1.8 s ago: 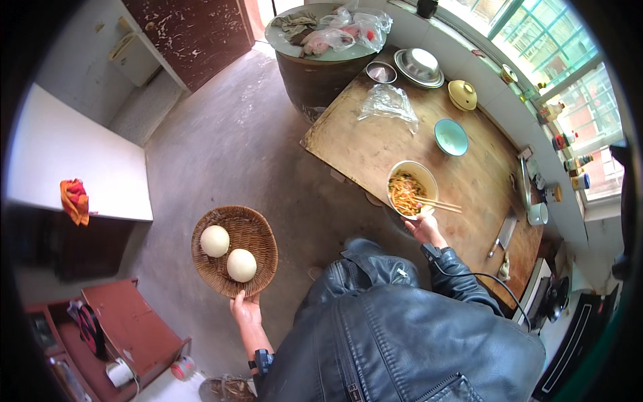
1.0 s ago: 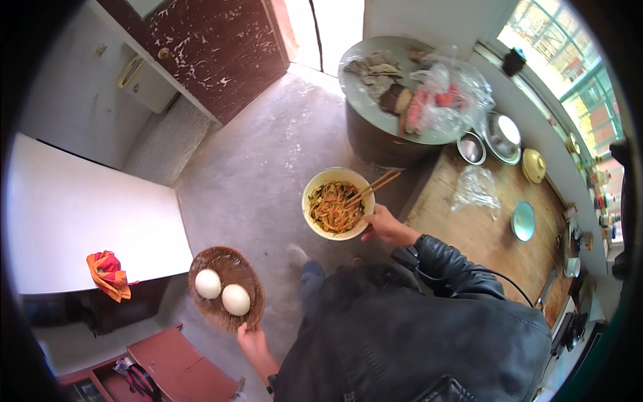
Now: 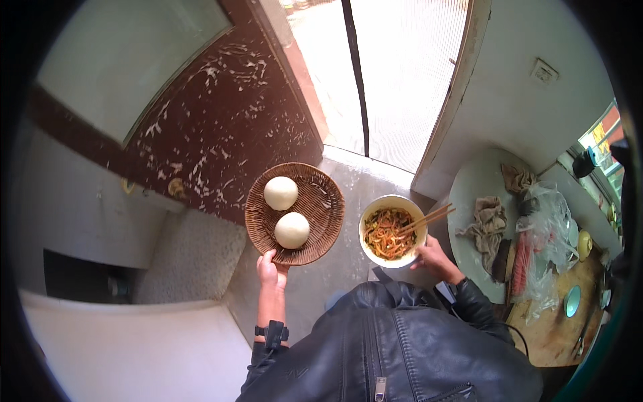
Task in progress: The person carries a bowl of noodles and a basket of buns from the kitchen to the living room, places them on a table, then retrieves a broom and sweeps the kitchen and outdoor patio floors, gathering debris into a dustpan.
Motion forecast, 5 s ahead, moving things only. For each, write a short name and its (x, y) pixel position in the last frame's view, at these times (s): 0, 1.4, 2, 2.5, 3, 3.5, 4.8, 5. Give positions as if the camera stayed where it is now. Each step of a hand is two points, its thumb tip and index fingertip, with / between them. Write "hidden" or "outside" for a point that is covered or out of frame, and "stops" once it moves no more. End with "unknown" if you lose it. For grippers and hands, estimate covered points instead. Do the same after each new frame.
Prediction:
wicker basket with two steamed buns: (294, 214) (396, 48) (397, 51) (421, 32) (409, 29) (444, 47) (507, 70) (518, 75)
bowl of noodles with chopsticks: (393, 231) (365, 82) (373, 77) (436, 79) (462, 88) (459, 102) (483, 103) (487, 105)
striped mesh door curtain: (364, 80) (396, 5) (473, 88) (437, 139) hidden hidden hidden hidden
left hand: (273, 246)/(276, 237) (371, 37)/(374, 40) (395, 36)/(398, 40) (403, 17)/(406, 21) (387, 25)/(392, 28) (427, 43)/(430, 46) (492, 61)/(495, 64) (503, 65)/(507, 69)
right hand: (416, 248)/(410, 235) (371, 91)/(373, 90) (384, 89)/(385, 89) (432, 85)/(437, 88) (452, 91)/(457, 96) (443, 99)/(448, 105) (467, 94)/(472, 103) (471, 95)/(476, 104)

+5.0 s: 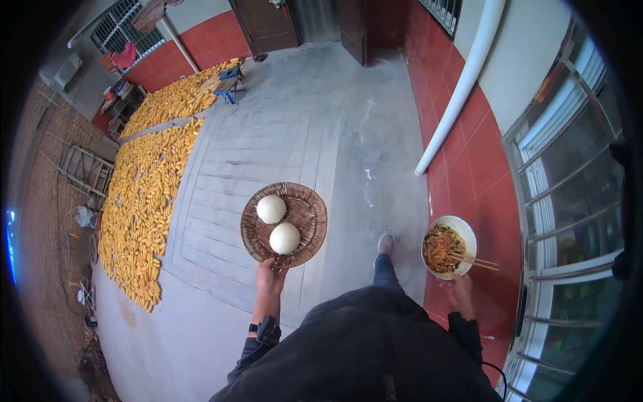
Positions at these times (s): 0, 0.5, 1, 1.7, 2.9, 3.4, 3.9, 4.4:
wicker basket with two steamed buns: (283, 225) (272, 204) (278, 117) (265, 71) outside outside outside outside
bowl of noodles with chopsticks: (449, 247) (420, 187) (401, 128) (344, 51) (339, 8) outside (345, 4) outside
clear patterned plastic door curtain: (318, 20) (318, 20) (318, 20) (318, 20) outside outside outside outside
left hand: (272, 260)/(273, 253) (265, 234)/(265, 229) (263, 136)/(266, 135) (254, 80)/(257, 80) outside outside outside outside
right hand: (452, 275)/(451, 264) (430, 210)/(427, 204) (406, 146)/(406, 142) (353, 55)/(353, 56) (346, 10)/(347, 11) (347, 1)/(347, 2) (352, 4)/(352, 6) outside

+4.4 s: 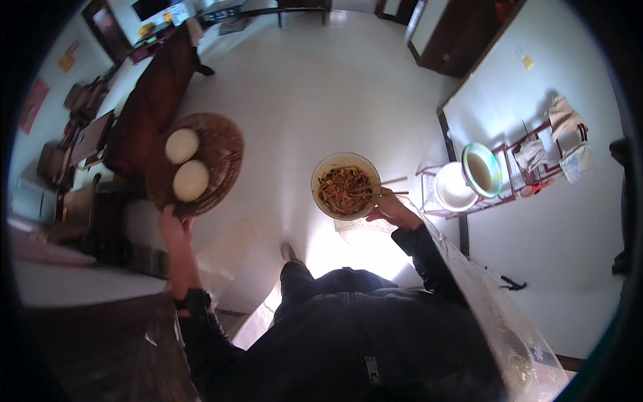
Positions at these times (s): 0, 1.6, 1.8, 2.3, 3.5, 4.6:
wicker basket with two steamed buns: (196, 165) (211, 34) (219, 17) (218, 6) (172, 17) (121, 56)
bowl of noodles with chopsticks: (346, 186) (285, 3) outside outside outside (129, 41)
clear patterned plastic door curtain: (131, 322) hidden hidden hidden outside outside
left hand: (171, 204)/(174, 198) (205, 46)/(204, 47) (212, 27)/(212, 28) (213, 13)/(212, 14) (176, 19)/(174, 21) (130, 53)/(129, 55)
right hand: (368, 202)/(361, 194) (295, 8)/(296, 10) (291, 2)/(290, 4) outside outside/(205, 1) (136, 39)/(135, 42)

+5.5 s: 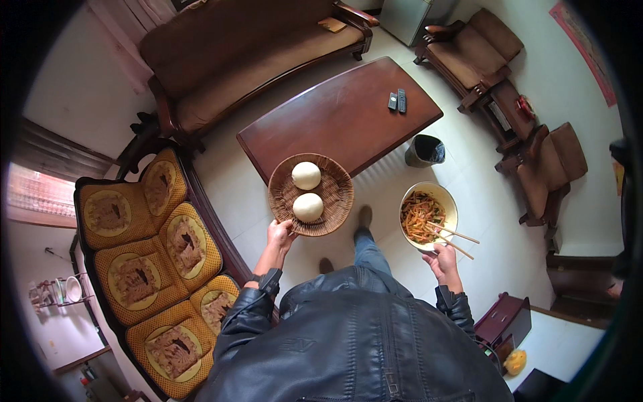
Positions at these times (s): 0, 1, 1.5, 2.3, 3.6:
wicker basket with two steamed buns: (310, 194) (356, 129) (346, 127) stops
bowl of noodles with chopsticks: (428, 216) (335, 86) (300, 107) stops
left hand: (291, 221)/(289, 215) (343, 149)/(342, 146) (311, 190)/(308, 194) (282, 263)/(290, 271) (226, 320)/(219, 327)
right hand: (435, 244)/(433, 235) (355, 99)/(352, 99) (318, 113)/(315, 113) (362, 124)/(367, 134) (388, 258)/(396, 263)

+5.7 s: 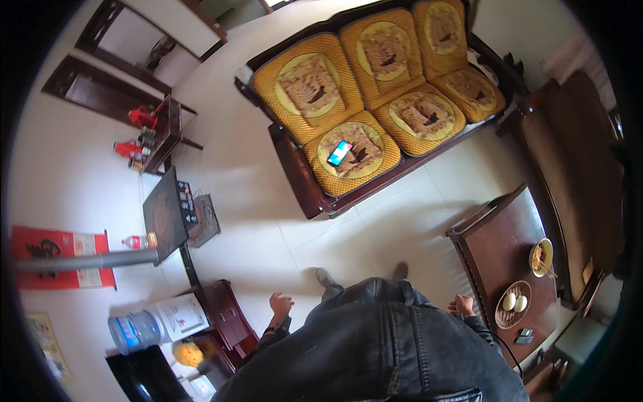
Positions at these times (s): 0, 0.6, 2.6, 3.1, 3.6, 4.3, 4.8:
left hand: (284, 295)/(286, 295) (213, 247)/(207, 231) (155, 18)/(153, 17) unknown
right hand: (456, 294)/(454, 299) (217, 227)/(221, 239) (235, 38)/(234, 45) (285, 41)/(281, 47) (296, 42)/(291, 44) outside outside

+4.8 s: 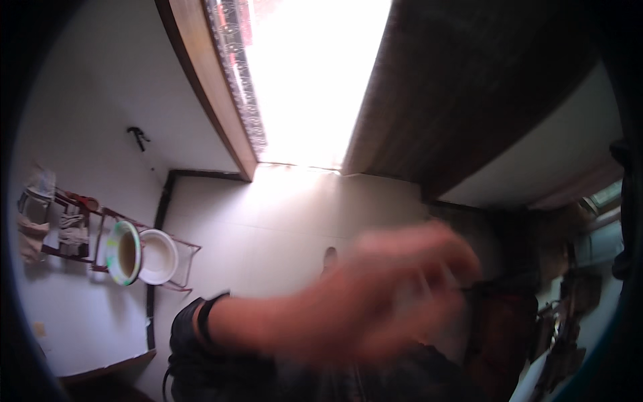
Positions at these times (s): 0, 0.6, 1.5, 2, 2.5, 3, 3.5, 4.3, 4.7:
clear patterned plastic door curtain: (304, 80) (313, 48) (197, 74) (240, 83) hidden hidden hidden hidden hidden
left hand: (439, 291)/(447, 259) (311, 75)/(307, 70) (239, 26)/(236, 19) (241, 64)/(236, 63) (252, 43)/(251, 45) (256, 25)/(256, 27) (253, 21)/(254, 22) outside outside
right hand: (411, 319)/(406, 330) (338, 92)/(336, 100) (344, 66)/(348, 70) (346, 64)/(349, 67) (344, 55)/(348, 56) (322, 23)/(325, 24) (314, 1)/(314, 4) outside outside

